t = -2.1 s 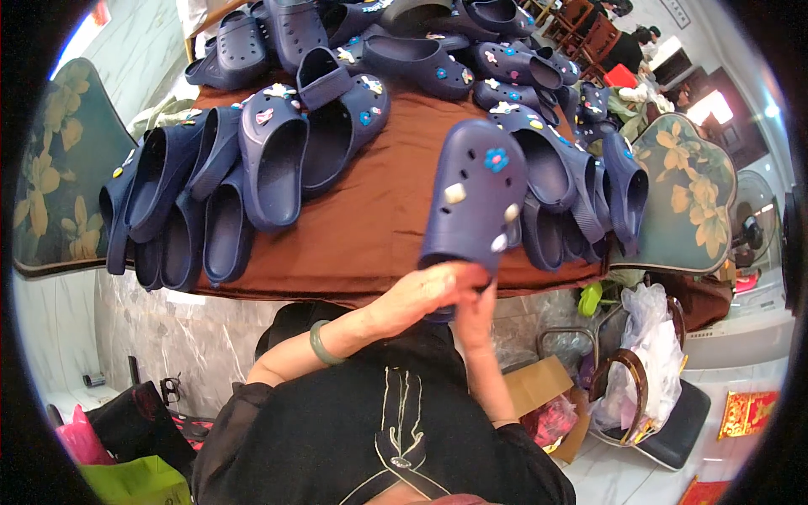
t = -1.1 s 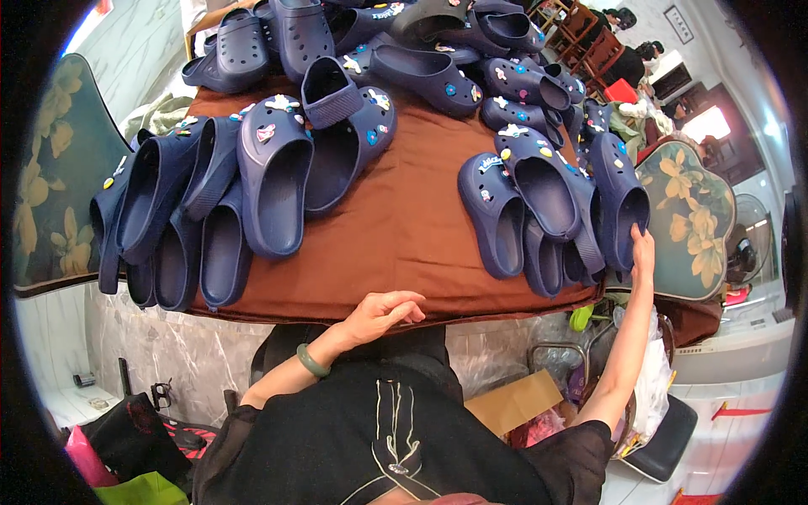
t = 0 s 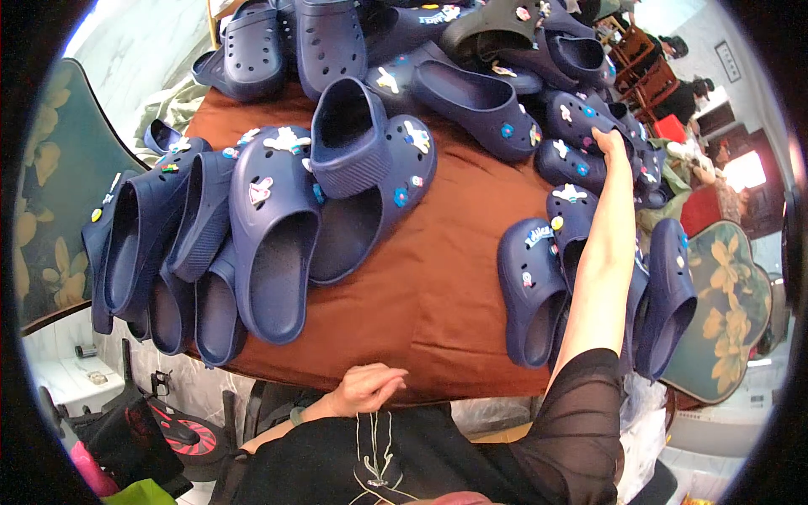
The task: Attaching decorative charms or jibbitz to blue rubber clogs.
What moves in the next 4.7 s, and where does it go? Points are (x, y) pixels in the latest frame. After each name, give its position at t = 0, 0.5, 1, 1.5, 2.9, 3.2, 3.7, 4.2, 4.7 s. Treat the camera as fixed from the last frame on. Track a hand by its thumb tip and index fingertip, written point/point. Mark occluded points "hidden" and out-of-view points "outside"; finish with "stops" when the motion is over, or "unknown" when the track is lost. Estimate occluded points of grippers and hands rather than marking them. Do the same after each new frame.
navy clog with pink, white and blue charms: (585, 124) (592, 86) (481, 277) (419, 342) (365, 361) (364, 355) (368, 352) (373, 358) (370, 352)
white bunny charm: (564, 112) (574, 61) (480, 197) (445, 295) (433, 342) (435, 329) (436, 308) (454, 299) (454, 299)
pink heart charm: hidden (598, 104) (503, 275) (419, 316) (374, 347) (373, 339) (377, 336) (376, 339) (373, 333)
blue flower charm: hidden hidden hidden (469, 305) (417, 368) (417, 360) (418, 357) (420, 359) hidden
left hand: (398, 379)/(403, 372) (401, 374)/(404, 366) (414, 381)/(405, 334) (390, 382)/(393, 318) (400, 408)/(408, 361) (398, 397)/(408, 357) (394, 389)/(398, 371) (403, 378)/(399, 375) (399, 372)/(404, 364)
right hand: (590, 132)/(599, 130) (614, 90)/(616, 95) (541, 281)/(527, 262) (441, 402)/(437, 381) (424, 350)/(418, 317) (427, 330)/(424, 310) (440, 302)/(436, 302) (466, 283)/(465, 275) (409, 357)/(404, 345)

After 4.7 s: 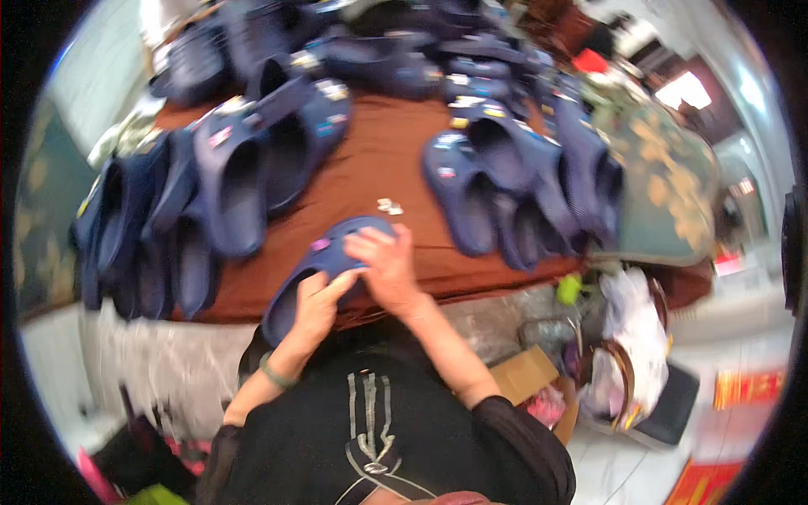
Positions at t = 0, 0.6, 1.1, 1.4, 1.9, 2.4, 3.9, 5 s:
navy clog with pink, white and blue charms: (326, 271) (328, 270) (322, 272) (327, 270) (326, 272) (326, 274) (297, 264) (296, 265)
white bunny charm: (389, 206) (389, 206) (389, 206) (389, 206) (389, 206) (389, 206) (387, 204) (390, 253)
pink heart charm: (321, 244) (310, 246) (309, 247) hidden hidden hidden hidden (406, 232)
left hand: (351, 274)/(357, 271) (338, 275)/(341, 262) (320, 272)/(320, 251) (318, 271)/(317, 247) (310, 264)/(316, 248) (313, 265)/(319, 255) (334, 270)/(328, 244) (335, 275)/(330, 248)
right hand: (359, 263)/(350, 249) (349, 246)/(352, 234) (336, 223)/(336, 204) (308, 260)/(303, 256) (299, 241)/(303, 241) (299, 225)/(309, 230) (390, 212)/(392, 196) (393, 255)/(396, 244)

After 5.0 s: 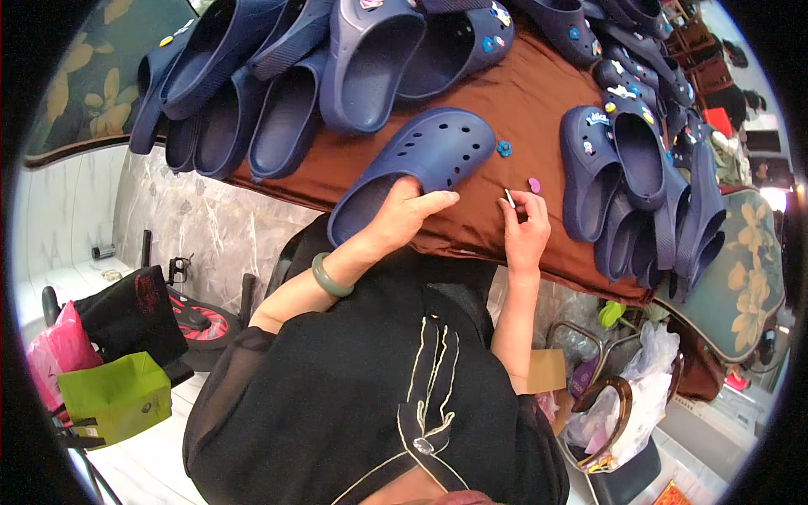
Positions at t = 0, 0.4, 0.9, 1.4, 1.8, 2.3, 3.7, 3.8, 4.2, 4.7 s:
navy clog with pink, white and blue charms: (412, 167) (410, 168) (408, 170) (414, 169) (414, 169) (414, 169) (401, 172) (402, 176) (407, 193) (414, 199)
white bunny charm: (509, 198) (485, 133) (466, 131) (469, 130) (467, 129) (470, 131) hidden hidden hidden (492, 192)
pink heart charm: (534, 186) (534, 186) (534, 186) (534, 186) (534, 186) (530, 192) (424, 141) (425, 140) (422, 161) (436, 171)
left hand: (453, 195)/(454, 164) (455, 197)/(459, 164) (444, 203)/(452, 180) (446, 201)/(452, 186) (445, 203)/(453, 181) (444, 203)/(454, 180) (444, 166)/(454, 157) (439, 166)/(448, 159) (435, 204)/(439, 176) (436, 220)/(447, 186)
right hand: (506, 201)/(514, 192) (487, 143)/(493, 127) (507, 150)/(475, 129) (499, 140)/(478, 124) (545, 188)/(549, 177) (528, 193)/(534, 184) (443, 150)/(444, 151) (446, 145)/(446, 142) (456, 184)/(442, 163) (457, 174)/(460, 169)

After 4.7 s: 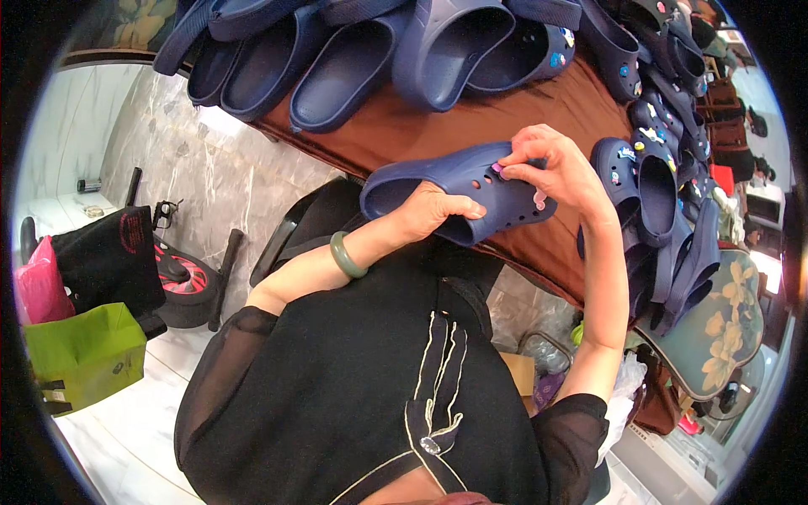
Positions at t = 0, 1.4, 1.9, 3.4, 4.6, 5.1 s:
navy clog with pink, white and blue charms: (457, 187) (479, 166) (479, 165) (472, 165) (666, 264) (698, 292)
white bunny charm: (539, 199) (530, 152) (527, 150) (523, 135) (711, 229) hidden
pink heart charm: (497, 167) (492, 139) (492, 136) (483, 133) (682, 241) hidden
blue flower charm: hidden (547, 171) (517, 185) (509, 173) (693, 273) hidden
left hand: (476, 213)/(490, 182) (466, 152)/(474, 156) (466, 144)/(479, 143) (494, 194)/(498, 181) (528, 327)/(551, 310) (505, 251)/(508, 242)
right hand: (507, 174)/(509, 169) (540, 172)/(549, 163) (509, 192)/(523, 187) (516, 192)/(520, 180) (634, 297)/(644, 290) (703, 312)/(694, 302)

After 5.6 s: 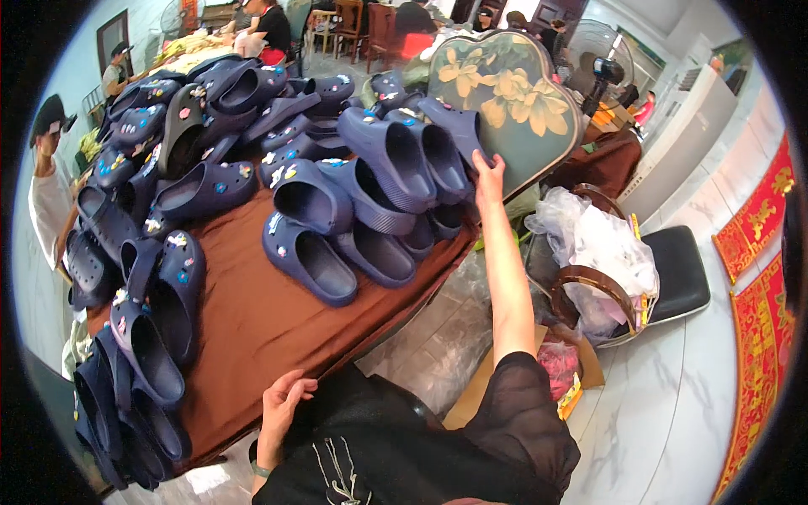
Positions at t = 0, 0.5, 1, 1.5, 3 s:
navy clog with pink, white and blue charms: (457, 130) (464, 139) (431, 147) stops
navy clog with blue and white charms: (140, 265) (140, 265) (140, 265) (140, 265) (235, 355)
left hand: (300, 383)/(304, 372) (305, 380)/(313, 367) (242, 391)/(251, 379) (164, 357)/(147, 341) (263, 425)/(235, 401)
right hand: (475, 150)/(492, 152) (486, 145)/(490, 143) (456, 205)/(457, 192) (343, 357)/(339, 356) (257, 342)/(247, 319)

